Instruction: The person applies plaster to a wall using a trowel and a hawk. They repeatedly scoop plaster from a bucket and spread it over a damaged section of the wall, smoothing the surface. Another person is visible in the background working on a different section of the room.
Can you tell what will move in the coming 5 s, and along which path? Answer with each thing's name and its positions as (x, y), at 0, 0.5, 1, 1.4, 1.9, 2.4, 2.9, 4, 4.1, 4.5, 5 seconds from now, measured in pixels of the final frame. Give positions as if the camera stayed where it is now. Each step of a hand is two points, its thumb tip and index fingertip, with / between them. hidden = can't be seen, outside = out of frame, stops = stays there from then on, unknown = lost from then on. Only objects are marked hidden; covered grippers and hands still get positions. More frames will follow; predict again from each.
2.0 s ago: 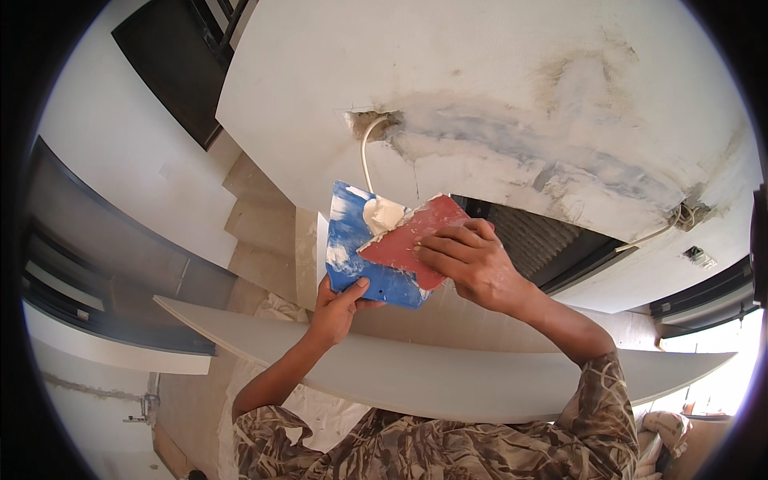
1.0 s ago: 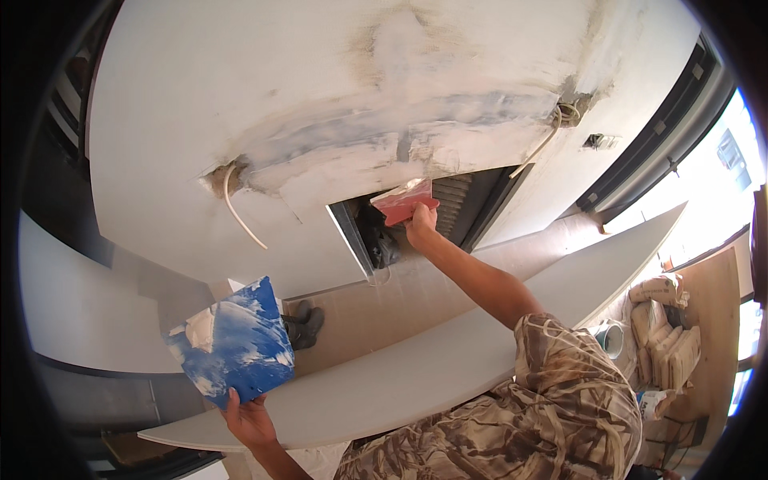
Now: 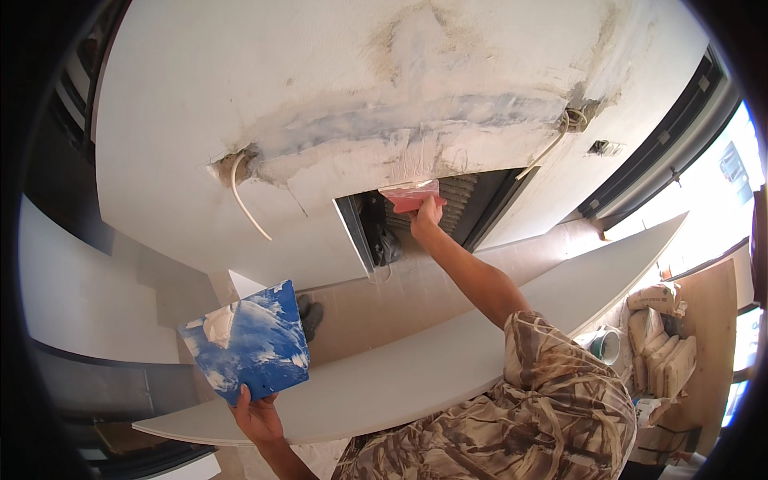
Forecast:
blue plastic scraper with plaster: (248, 343) (252, 341) (254, 341) (253, 338) (250, 334) (275, 321) (273, 325) (271, 323) (275, 321) (270, 324) (267, 325)
red plastic scraper: (412, 196) (417, 162) (457, 90) (446, 239) (446, 272) (450, 235) (457, 234) (446, 322) (450, 324) (454, 325) (432, 242)
left hand: (241, 387)/(228, 368) (242, 384)/(229, 365) (241, 383)/(229, 363) (240, 377)/(228, 358) (210, 363)/(216, 337) (222, 321)/(240, 301) (220, 320)/(240, 302) (221, 317)/(245, 302) (223, 317)/(246, 301) (219, 319)/(241, 300) (213, 319)/(237, 299)
right hand: (425, 197)/(428, 192) (430, 155)/(428, 155) (480, 95)/(472, 86) (463, 222)/(451, 225) (461, 249)/(448, 250) (470, 218)/(458, 216) (473, 215)/(465, 216) (448, 313)/(442, 310) (449, 315)/(441, 312) (450, 319)/(440, 315) (447, 235)/(438, 229)

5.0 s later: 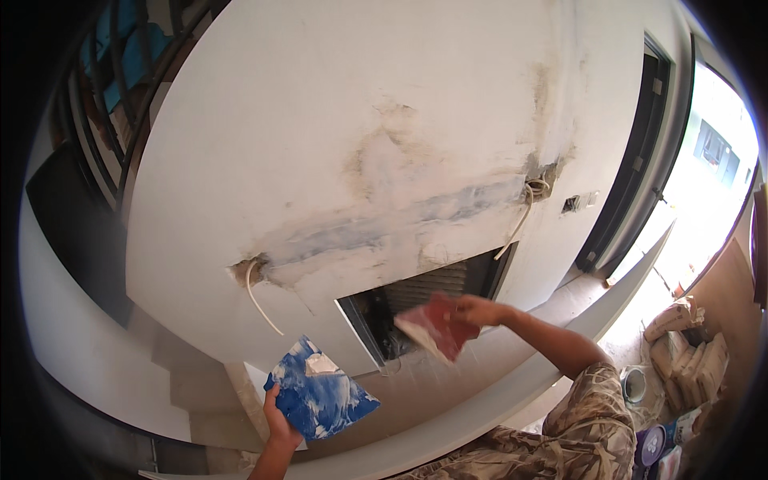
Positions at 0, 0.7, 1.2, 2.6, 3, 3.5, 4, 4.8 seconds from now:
blue plastic scraper with plaster: (317, 391) (293, 371) (316, 336) (412, 406) (395, 451) (411, 426) (415, 422) (409, 426)
red plastic scraper: (437, 325) (482, 260) (409, 313) (458, 348) (445, 402) (472, 399) (482, 401) (479, 392)
large white board: (482, 406) (482, 406) (482, 406) (554, 349) (505, 352) (467, 344) (414, 390) (445, 397)
left hand: (275, 385)/(293, 373) (257, 373)/(272, 358) (321, 377)/(308, 360) (405, 420)/(399, 402) (376, 382)/(367, 369) (364, 354)/(348, 346) (322, 329)/(314, 333) (313, 329)/(307, 337)
right hand: (446, 318)/(440, 315) (504, 249)/(494, 253) (433, 319)/(419, 318) (484, 355)/(465, 354) (473, 411)/(450, 405) (499, 413)/(479, 401) (506, 416)/(486, 402) (498, 408)/(477, 394)

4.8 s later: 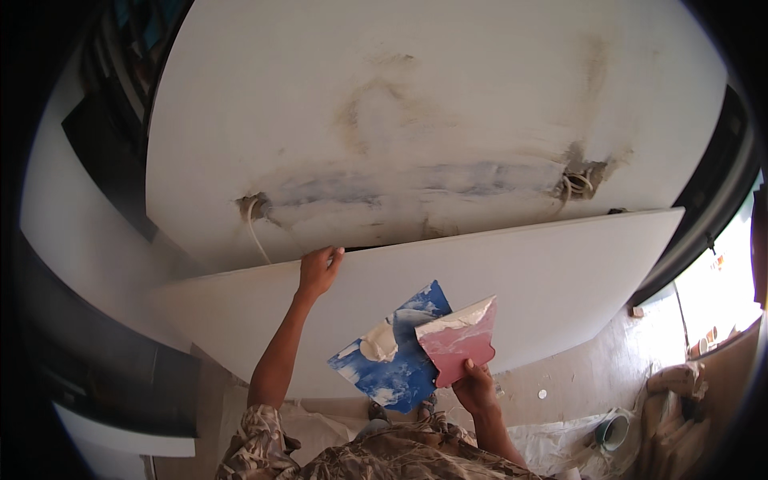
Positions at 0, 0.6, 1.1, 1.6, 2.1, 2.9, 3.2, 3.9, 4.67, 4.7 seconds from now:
blue plastic scraper with plaster: (391, 350) (429, 344) (394, 358) (380, 368) (387, 367) (353, 367) (304, 454) outside outside outside
red plastic scraper: (460, 342) (478, 333) (440, 328) (407, 318) (393, 324) (368, 334) (306, 414) outside outside outside
large white board: (414, 306) (475, 197) stops
left hand: (343, 249)/(337, 256) (378, 293)/(367, 272) (451, 399)/(437, 386) (425, 367)/(415, 359) (431, 355)/(415, 357) (466, 447)/(471, 451) (382, 462)/(376, 462) outside outside outside
right hand: (471, 362)/(459, 344) (484, 352)/(478, 339) (457, 341)/(446, 337) (426, 323)/(414, 325) (412, 320)/(401, 329) (383, 326)/(374, 334) (319, 407)/(316, 414) outside (311, 416)/(322, 412) (302, 421)/(314, 418)

